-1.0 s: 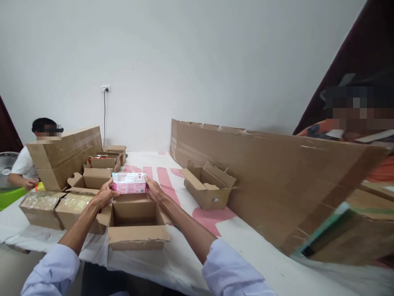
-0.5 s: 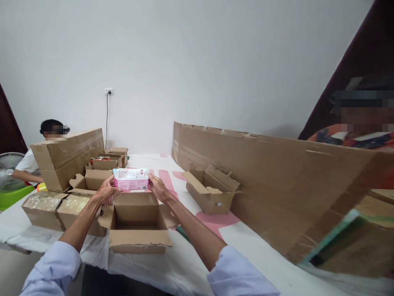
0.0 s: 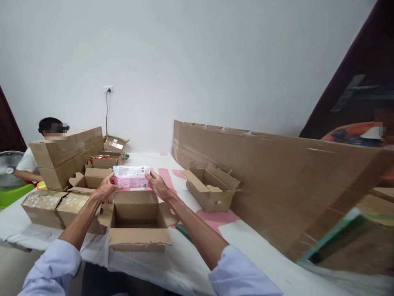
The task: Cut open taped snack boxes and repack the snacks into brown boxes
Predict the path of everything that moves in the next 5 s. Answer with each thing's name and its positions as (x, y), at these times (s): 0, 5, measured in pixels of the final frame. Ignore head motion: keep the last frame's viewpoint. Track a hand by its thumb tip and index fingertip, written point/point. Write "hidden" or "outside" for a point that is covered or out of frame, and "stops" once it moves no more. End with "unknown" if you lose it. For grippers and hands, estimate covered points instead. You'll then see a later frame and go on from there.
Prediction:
pink and blue wipes pack: (132, 178) (140, 174)
left hand: (123, 189)/(126, 171) (136, 180)/(144, 172)

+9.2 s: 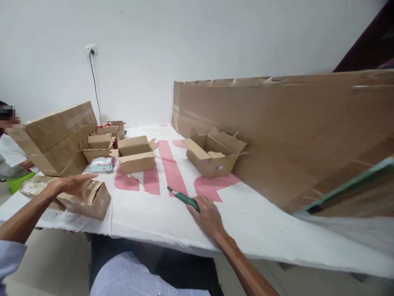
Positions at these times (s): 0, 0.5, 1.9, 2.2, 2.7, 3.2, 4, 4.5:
taped brown cardboard box: (87, 198) (103, 200) (124, 205) (123, 206) (122, 208) (121, 209) (122, 207) (124, 206)
green utility knife: (186, 199) (186, 199) (199, 210) (187, 203) (153, 185) (115, 193) (113, 193) (150, 188)
left hand: (86, 200)/(98, 177) (111, 207)/(117, 183) (107, 201)/(109, 198) (109, 198)/(113, 193) (111, 208)/(114, 190) stops
right hand: (189, 204)/(190, 204) (190, 204)/(191, 205) (170, 203)/(166, 196) (195, 208)/(196, 205) (163, 185)/(163, 190) (131, 190)/(133, 194) (128, 190)/(138, 192) (158, 184)/(170, 185)

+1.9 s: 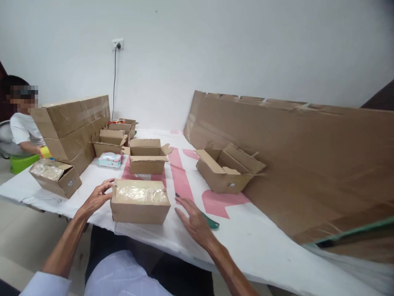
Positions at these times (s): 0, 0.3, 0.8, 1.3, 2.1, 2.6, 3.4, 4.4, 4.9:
taped brown cardboard box: (140, 201) (140, 202) (140, 204) (138, 204) (139, 203) (140, 203) (144, 203) (148, 211) (147, 204)
green utility knife: (208, 220) (194, 211) (175, 187) (144, 188) (142, 187) (181, 189) (193, 204) (199, 212) (199, 212)
left hand: (118, 194)/(119, 192) (121, 192)/(123, 188) (121, 202)/(126, 185) (121, 204)/(127, 185) (120, 202)/(126, 185) (119, 201)/(127, 185) (122, 210)/(125, 177) (130, 208)/(125, 179) (113, 194)/(120, 181)
right hand: (178, 208)/(174, 200) (200, 218)/(200, 214) (180, 189)/(177, 194) (148, 187)/(148, 193) (143, 187)/(152, 191) (176, 187)/(186, 190) (197, 210)/(197, 209) (163, 204)/(164, 186) (174, 191)/(169, 182)

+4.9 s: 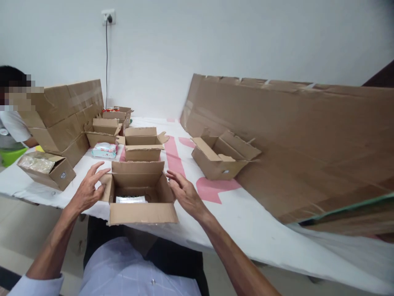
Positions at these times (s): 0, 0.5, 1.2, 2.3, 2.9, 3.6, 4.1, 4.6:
white and green drink carton: (131, 200) (131, 200) (129, 204) (134, 174) stops
left hand: (106, 186)/(113, 172) (120, 209)/(117, 173) (119, 218)/(118, 177) (130, 184)/(130, 164) (137, 181)/(135, 170) stops
right hand: (168, 180)/(163, 171) (175, 178)/(168, 173) (146, 208)/(140, 203) (142, 161)/(136, 153) (133, 176)/(129, 169) stops

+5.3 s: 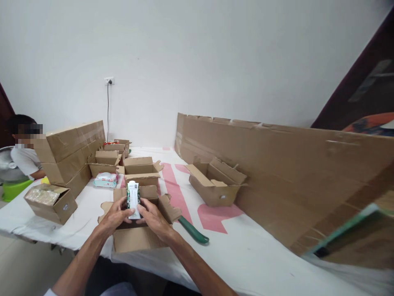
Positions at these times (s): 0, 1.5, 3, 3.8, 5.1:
white and green drink carton: (133, 201) (133, 199) (154, 189) (104, 150) hidden
left hand: (138, 210)/(138, 198) (138, 210)/(137, 196) (138, 219)/(137, 205) (115, 155)/(108, 152) (110, 185)/(112, 178)
right hand: (135, 205)/(131, 199) (135, 204)/(131, 197) (152, 199)/(151, 186) (164, 182)/(163, 173) unknown

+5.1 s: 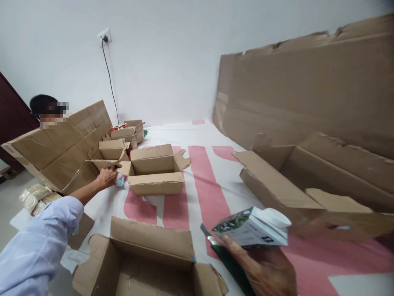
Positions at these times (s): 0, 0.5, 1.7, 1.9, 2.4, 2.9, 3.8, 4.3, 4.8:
open brown cardboard box: (155, 171) (154, 170) (128, 178) (106, 172) (111, 167) (115, 161) (111, 161) stops
white and green drink carton: hidden (251, 230) (247, 226) (243, 225) (236, 224) (226, 222) (191, 204) (129, 182) (116, 178)
left hand: (115, 184)/(117, 175) (112, 179)/(118, 167) (120, 191)/(120, 191) (100, 183)/(102, 183) (105, 174)/(108, 173) (114, 169)/(112, 165) (179, 194)/(199, 190) (123, 187)/(126, 182) (117, 183)/(115, 178)

